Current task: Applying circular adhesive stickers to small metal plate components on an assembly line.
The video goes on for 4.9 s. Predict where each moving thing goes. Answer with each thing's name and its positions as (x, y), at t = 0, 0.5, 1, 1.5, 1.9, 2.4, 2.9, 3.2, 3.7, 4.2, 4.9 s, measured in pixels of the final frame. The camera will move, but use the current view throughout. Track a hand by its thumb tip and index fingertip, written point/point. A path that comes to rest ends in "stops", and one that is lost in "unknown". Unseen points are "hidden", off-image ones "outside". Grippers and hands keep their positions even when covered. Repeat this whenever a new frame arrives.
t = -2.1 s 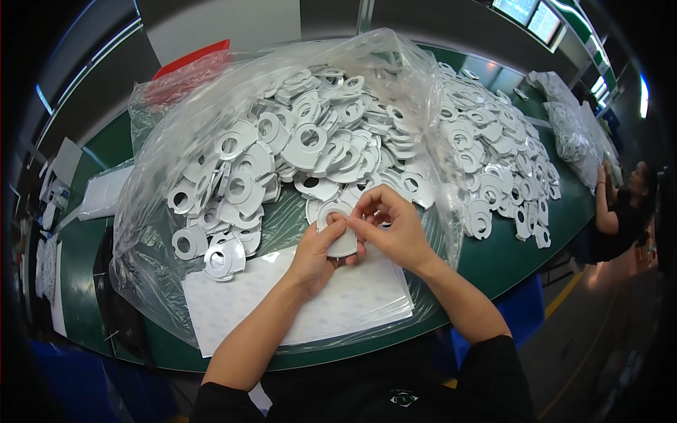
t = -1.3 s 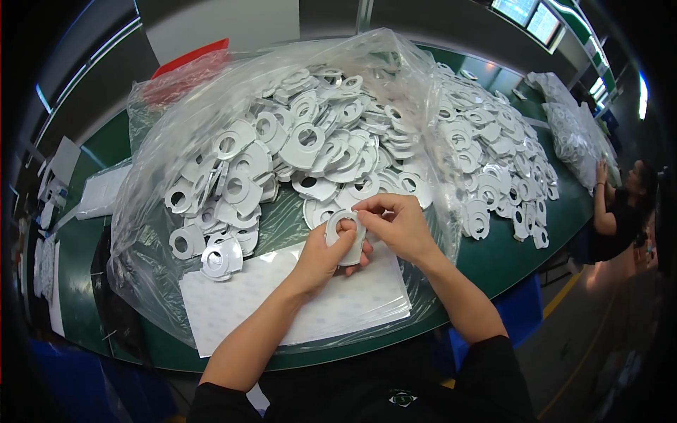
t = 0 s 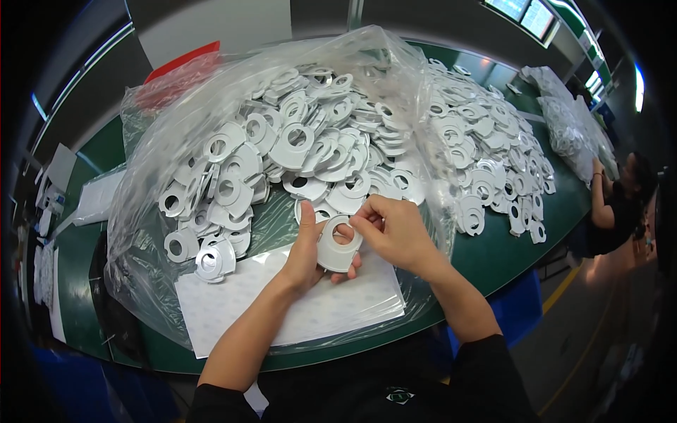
white metal plate with round hole: (340, 243) (334, 236) (337, 240) (336, 237) (338, 238) (338, 237) (334, 232) (333, 230) (341, 242) (346, 240) (335, 229)
left hand: (297, 199)/(351, 239) (292, 201)/(350, 221) (301, 204)/(353, 221) (298, 201)/(353, 217) (302, 204)/(356, 218) (298, 203)/(355, 217) (292, 202)/(352, 213) (290, 202)/(348, 208) (298, 207)/(353, 212) (308, 210)/(356, 210) (297, 207)/(345, 201)
right hand: (355, 223)/(362, 221) (347, 220)/(348, 210) (343, 224)/(347, 214) (343, 219)/(343, 209) (345, 221)/(346, 207) (343, 221)/(340, 212) (349, 229)/(333, 206) (352, 230)/(334, 205) (346, 223)/(335, 216) (347, 223)/(339, 224) (348, 232)/(340, 209)

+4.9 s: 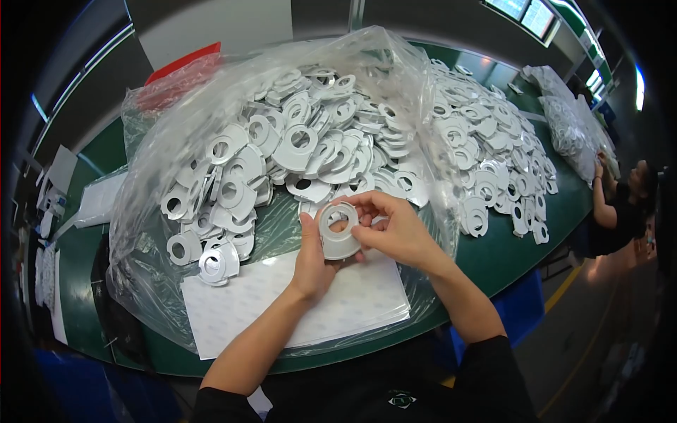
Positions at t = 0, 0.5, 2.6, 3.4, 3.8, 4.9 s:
white metal plate with round hole: (340, 231) (338, 234) (336, 235) (331, 237) (332, 239) (340, 247)
right hand: (353, 234)/(344, 211) (352, 224)/(341, 208) (343, 240)/(342, 221) (337, 229)/(343, 220) (346, 232)/(342, 226) (351, 229)/(356, 231)

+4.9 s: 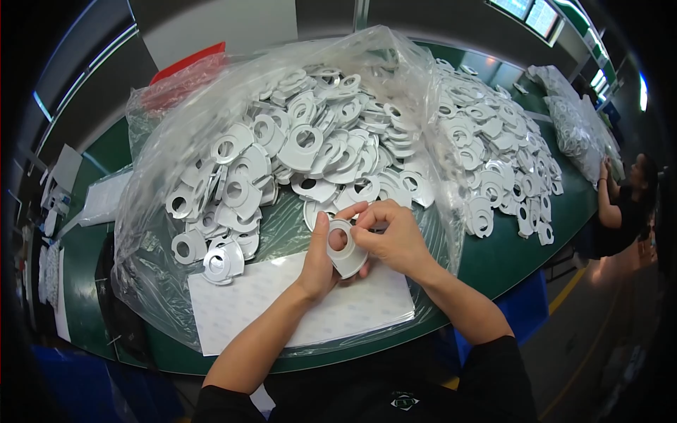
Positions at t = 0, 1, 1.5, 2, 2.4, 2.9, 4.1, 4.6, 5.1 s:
white metal plate with round hole: (240, 194) (243, 187) (293, 197) (323, 217) (326, 219) (335, 227) (335, 227) (335, 227) (344, 235)
thin ring-shaped adhesive sticker: hidden hidden hidden hidden (354, 289) (335, 214) (334, 216) (334, 217) (346, 224)
left hand: (317, 208)/(366, 209) (266, 200)/(242, 193) (285, 186)/(303, 180) (297, 201)/(331, 200) (297, 201)/(340, 204) (306, 203)/(351, 216) (304, 204)/(348, 216) (296, 203)/(351, 218) (305, 208)/(359, 229)
right hand: (356, 230)/(361, 231) (409, 168)/(403, 158) (359, 272)/(356, 247) (359, 272)/(361, 249) (371, 289)/(382, 280) (352, 216)/(355, 219) (351, 219)/(352, 220) (356, 215)/(360, 204) (361, 212)/(361, 215)

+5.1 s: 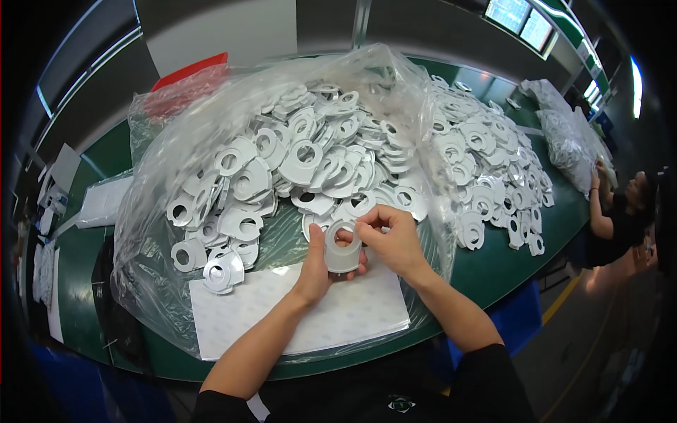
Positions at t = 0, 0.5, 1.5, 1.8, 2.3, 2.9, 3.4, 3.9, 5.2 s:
white metal plate with round hole: (342, 247) (347, 251) (462, 133) hidden hidden hidden hidden hidden hidden
left hand: (304, 221)/(355, 242) (311, 224)/(366, 246) (310, 219)/(344, 229) (314, 222)/(343, 232) (314, 219)/(339, 227) (315, 219)/(341, 228) (319, 220)/(344, 229) stops
right hand: (357, 225)/(357, 228) (345, 243)/(372, 239) (453, 160)/(442, 160) (330, 245)/(337, 236) (331, 236)/(344, 232) stops

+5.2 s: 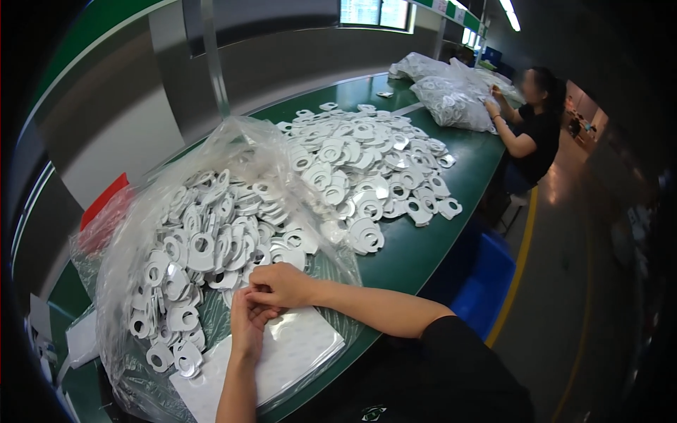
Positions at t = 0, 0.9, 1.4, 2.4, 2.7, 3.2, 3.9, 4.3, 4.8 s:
white metal plate with round hole: hidden hidden (241, 286) (252, 297) stops
thin ring-shaped adhesive sticker: hidden hidden hidden hidden hidden (327, 354) (246, 292) stops
left hand: (236, 291)/(259, 288) (235, 293)/(256, 290) (230, 293)/(225, 270) (225, 284)/(266, 277) (227, 283)/(265, 274) (227, 285)/(265, 277) (224, 287)/(262, 286) stops
right hand: (253, 298)/(261, 289) (283, 260)/(282, 255) (280, 227)/(279, 229) (318, 348)/(301, 336) (316, 347)/(302, 337) (329, 341)/(333, 327) (257, 288)/(260, 289) stops

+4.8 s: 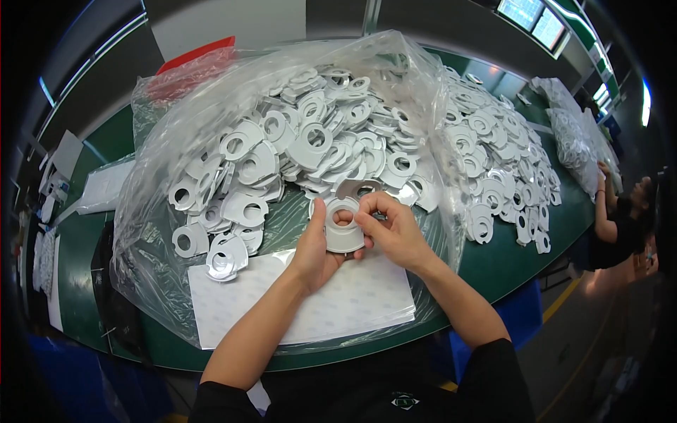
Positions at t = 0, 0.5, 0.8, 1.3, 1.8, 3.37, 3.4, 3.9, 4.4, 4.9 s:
white metal plate with round hole: (344, 225) (343, 226) (343, 227) (346, 229) (349, 233) (355, 240) (355, 240) (352, 237) hidden hidden
thin ring-shaped adhesive sticker: (343, 216) (342, 215) (340, 216) (345, 218) (349, 221) (357, 230) (357, 230) (356, 227) hidden hidden
left hand: (315, 197)/(360, 217) (311, 196)/(356, 214) (344, 213)/(355, 220) (354, 220)/(360, 220) (358, 224)/(365, 217) (325, 197)/(371, 213) (327, 196)/(372, 214) (320, 195)/(366, 213) (256, 255)/(244, 227) (242, 268)/(239, 249)
right hand: (357, 217)/(359, 219) (357, 220)/(359, 221) (356, 220)/(359, 220) (365, 213)/(361, 203) (366, 212)/(361, 210) (367, 218)/(378, 220) (366, 217)/(378, 219) (370, 209)/(370, 221) (415, 177)/(409, 168) (345, 300)/(334, 276)

